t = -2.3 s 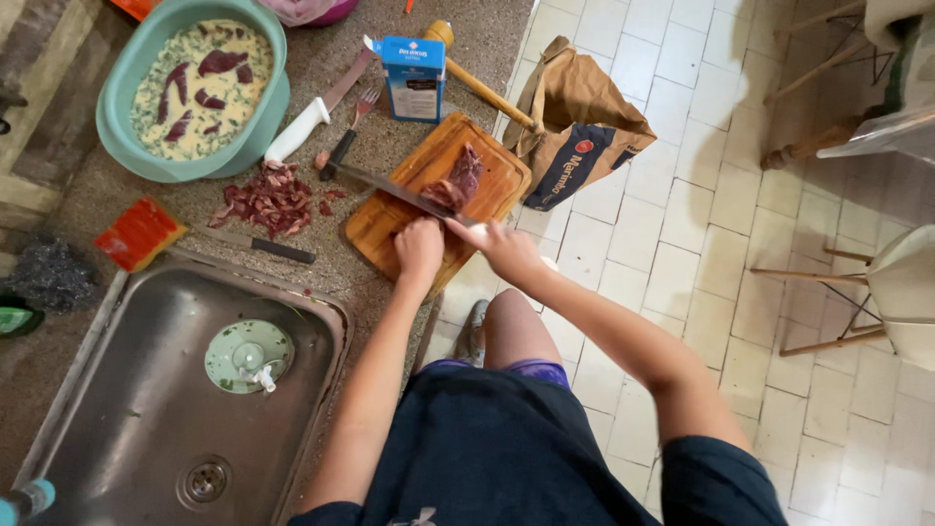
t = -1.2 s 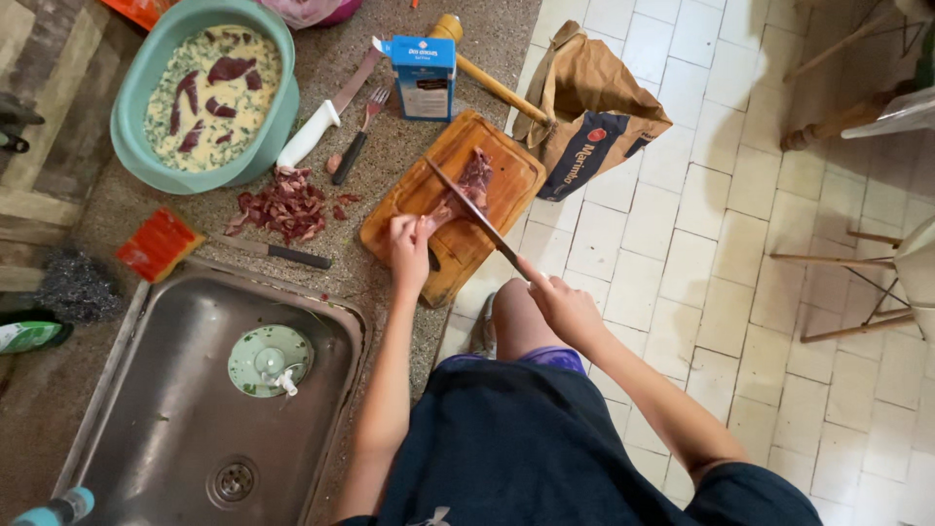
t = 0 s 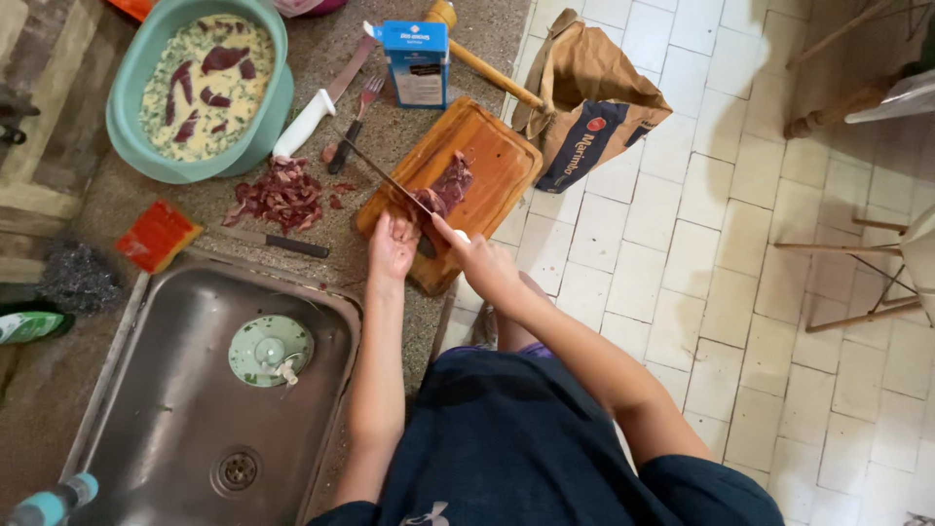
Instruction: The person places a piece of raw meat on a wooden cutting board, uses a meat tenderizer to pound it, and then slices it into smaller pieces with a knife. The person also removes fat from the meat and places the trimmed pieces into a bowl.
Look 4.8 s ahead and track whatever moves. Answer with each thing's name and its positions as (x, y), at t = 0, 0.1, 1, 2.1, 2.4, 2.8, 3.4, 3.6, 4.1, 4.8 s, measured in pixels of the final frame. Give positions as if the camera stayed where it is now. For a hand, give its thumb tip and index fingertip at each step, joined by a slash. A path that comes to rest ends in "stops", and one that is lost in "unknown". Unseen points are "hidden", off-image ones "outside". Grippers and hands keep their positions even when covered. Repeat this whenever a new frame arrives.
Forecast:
large white-handled chef's knife: (415, 203) (414, 204) (463, 194) (543, 291) (552, 281) (558, 269) (578, 214) (570, 209) (519, 199) (571, 200)
piece of raw red meat: (446, 188) (444, 188) (469, 184) (450, 172) (456, 171) (461, 164) (474, 147) (463, 165) (458, 165) (452, 148)
left hand: (384, 209)/(391, 229) (381, 211)/(389, 236) (452, 214)/(447, 227) (425, 215)/(404, 167) (449, 185)/(443, 154) (444, 150)/(450, 144) (461, 158)/(469, 142) (447, 217)/(454, 200) (456, 208)/(454, 194) (429, 141)/(429, 149)
right hand: (459, 252)/(437, 219) (458, 252)/(436, 219) (495, 252)/(480, 217) (581, 357)/(571, 311) (570, 340)/(574, 292) (564, 326)/(573, 278) (595, 268)/(597, 225) (594, 259)/(590, 216) (575, 231)/(550, 208) (603, 250)/(600, 212)

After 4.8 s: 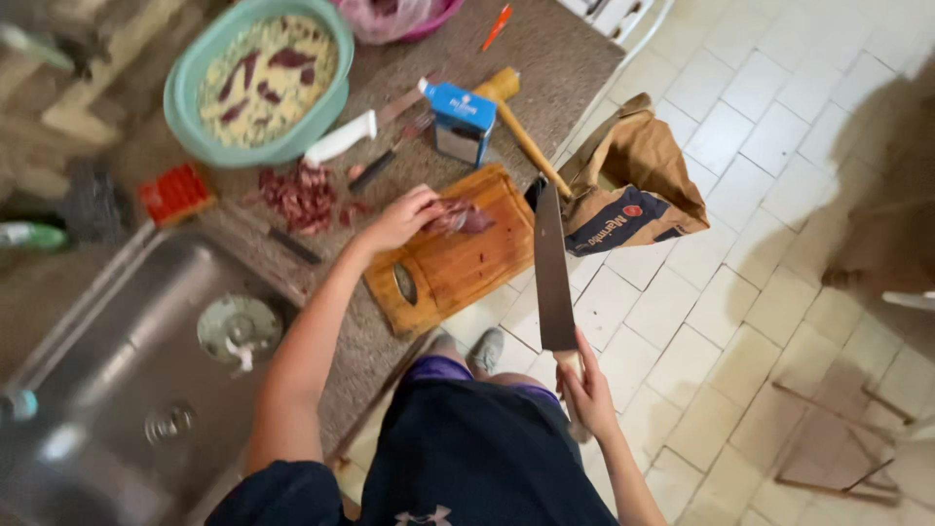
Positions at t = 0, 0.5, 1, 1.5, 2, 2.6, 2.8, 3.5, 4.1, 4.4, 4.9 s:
large white-handled chef's knife: (555, 307) (517, 353) (476, 311) (489, 296) (476, 266) (468, 241) (489, 273) (507, 274) (505, 383) (493, 325) (499, 328)
piece of raw red meat: (462, 219) (448, 257) (444, 232) (440, 237) (445, 237) (444, 235) (445, 234) (444, 236) (434, 258) (441, 257) (446, 265)
small pale chunk of fat: hidden hidden hidden hidden (476, 233) (476, 233) (476, 233) (476, 233) (499, 230) (502, 233) (498, 258)
left hand: (441, 208)/(440, 212) (485, 226)/(490, 220) (455, 253)/(456, 240) (460, 255)/(465, 250) (460, 256)/(462, 249) (456, 251)/(455, 253) (456, 251)/(459, 252) (455, 266)/(465, 252) (487, 244)/(491, 233) (482, 246)/(495, 238) (497, 258)/(500, 253)
right hand: (565, 367)/(578, 329) (513, 413)/(532, 377) (483, 380)/(483, 344) (500, 361)/(498, 322) (487, 305)/(477, 266) (504, 312)/(477, 270) (525, 339)/(495, 296) (512, 338)/(520, 302) (517, 455)/(523, 402) (498, 390)/(498, 348) (516, 403)/(506, 351)

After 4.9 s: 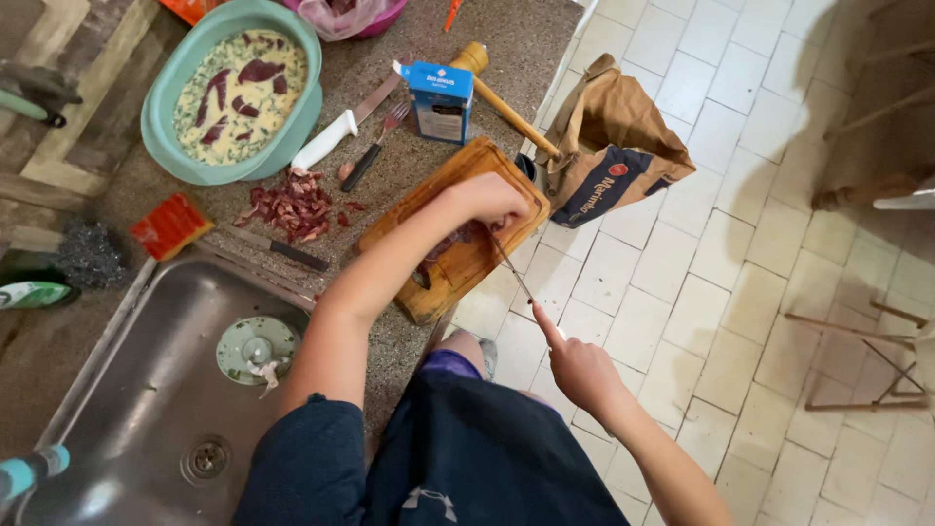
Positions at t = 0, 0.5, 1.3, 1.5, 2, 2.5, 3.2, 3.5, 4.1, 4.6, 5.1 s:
large white-handled chef's knife: (522, 285) (508, 271) (498, 309) (498, 301) (494, 300) (491, 291) (493, 287) (494, 287) (506, 296) (486, 283) (464, 295)
piece of raw red meat: (456, 237) (454, 239) (452, 217) (447, 225) (450, 216) (451, 213) (441, 230) (443, 226) (447, 231) (437, 232) (429, 240)
left hand: (503, 224)/(505, 217) (524, 184)/(535, 179) (458, 237)/(461, 182) (454, 222)/(466, 190) (447, 224)/(459, 204) (454, 225)/(462, 205) (428, 234)/(424, 225) (434, 193)/(438, 180) (444, 226)/(453, 206) (440, 220)/(430, 213) (444, 211)/(439, 204)
right hand: (554, 354)/(534, 305) (519, 325)/(514, 281) (511, 358)/(518, 319) (507, 350)/(517, 312) (500, 350)/(511, 313) (497, 339)/(509, 304) (496, 339)/(509, 301) (496, 339)/(510, 300) (504, 347)/(521, 311) (485, 331)/(503, 288) (469, 345)/(485, 301)

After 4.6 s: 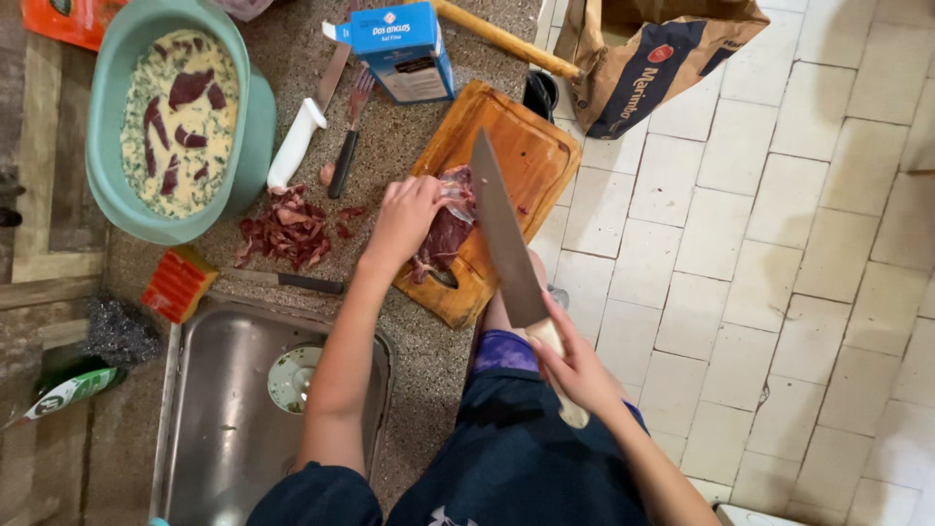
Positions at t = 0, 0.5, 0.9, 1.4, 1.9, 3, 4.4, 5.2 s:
large white-handled chef's knife: (519, 281) (496, 298) (474, 273) (442, 300) (539, 258) (478, 231) (481, 253) (478, 278)
piece of raw red meat: (447, 224) (441, 238) (441, 244) (440, 222) (446, 193) (511, 193) (504, 208) (489, 232)
left hand: (449, 205)/(435, 200) (450, 194)/(441, 187) (437, 185)/(431, 175) (432, 188)/(429, 182) (458, 109)/(455, 93) (463, 223)/(453, 226) (431, 187)/(442, 204) (456, 240)/(439, 254)
right hand: (530, 340)/(541, 281) (516, 356)/(523, 298) (487, 331)/(499, 275) (447, 341)/(462, 279) (533, 324)/(564, 267) (542, 283)/(501, 258) (529, 295)/(492, 263) (540, 337)/(503, 300)

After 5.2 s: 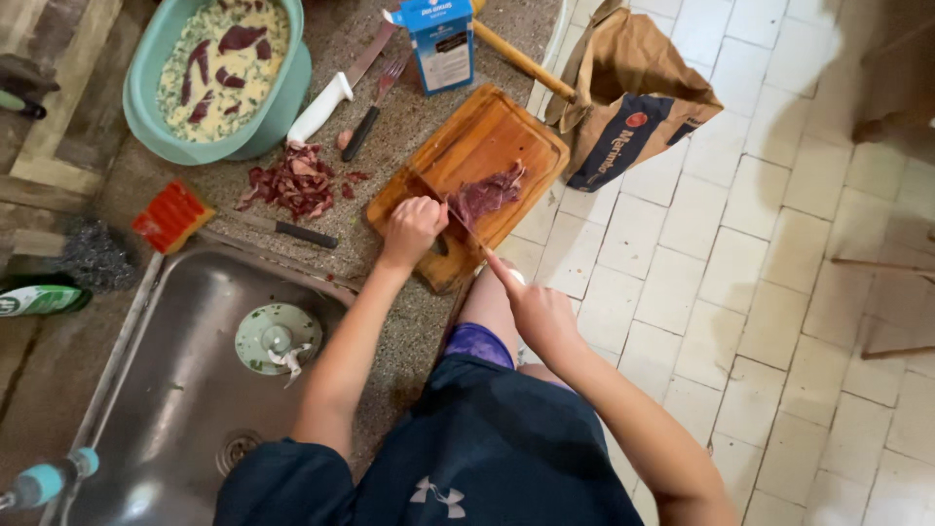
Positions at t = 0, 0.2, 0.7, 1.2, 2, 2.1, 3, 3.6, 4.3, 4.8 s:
large white-handled chef's knife: (469, 232) (447, 203) (456, 234) (441, 214) (428, 210) (428, 210) (447, 229) (516, 231) (527, 231) (543, 224)
piece of raw red meat: (484, 196) (475, 186) (467, 194) (468, 192) (458, 194) stops
left hand: (451, 208)/(433, 220) (459, 236)/(444, 248) (418, 196)/(408, 202) (444, 231)/(438, 240) (412, 224)/(411, 240) (414, 225)/(414, 245) (297, 143)/(281, 123) (298, 165)/(284, 172) (266, 139)/(263, 112) (321, 148)/(297, 129)
right hand: (516, 296)/(488, 255) (472, 255)/(455, 216) (507, 297)/(484, 258) (479, 276)/(461, 238) (489, 272)/(459, 236) (488, 274)/(458, 236) (486, 286)/(472, 238) (528, 295)/(545, 260) (551, 289)/(552, 250) (563, 280)/(563, 239)

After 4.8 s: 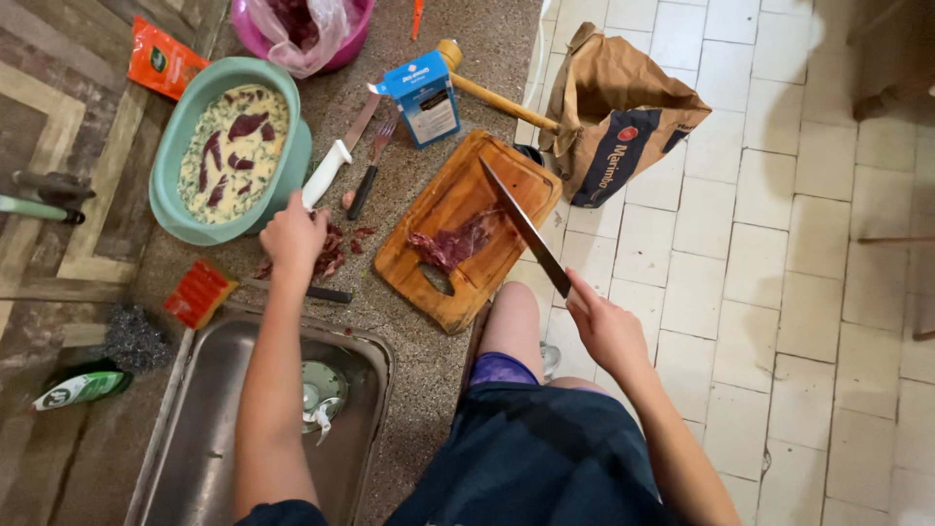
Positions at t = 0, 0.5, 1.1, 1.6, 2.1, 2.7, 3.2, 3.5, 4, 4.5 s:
large white-handled chef's knife: (545, 259) (542, 239) (559, 268) (567, 276) (550, 228) (519, 222) (570, 246) (602, 250) (608, 295) (615, 301)
piece of raw red meat: (457, 240) (457, 240) (467, 235) (465, 232) (453, 239) (444, 245) (440, 231) (456, 232) stops
thin strip of fat: hidden hidden hidden hidden hidden (491, 193) (491, 193) (491, 193) (469, 204) hidden
left hand: (329, 215)/(305, 201) (412, 232)/(415, 221) (492, 199)/(489, 196) (479, 162)/(478, 140) (512, 237)/(499, 208) (495, 222)/(498, 222) (486, 223)/(485, 224) (470, 186)/(475, 158) (477, 216)/(473, 212) (379, 262)/(389, 234)
right hand: (573, 310)/(567, 271) (564, 294)/(563, 255) (579, 326)/(585, 288) (590, 335)/(593, 293) (597, 269)/(576, 243) (578, 261)/(543, 234) (645, 295)/(602, 265) (645, 308)/(635, 266) (631, 361)/(637, 322) (618, 363)/(639, 327)

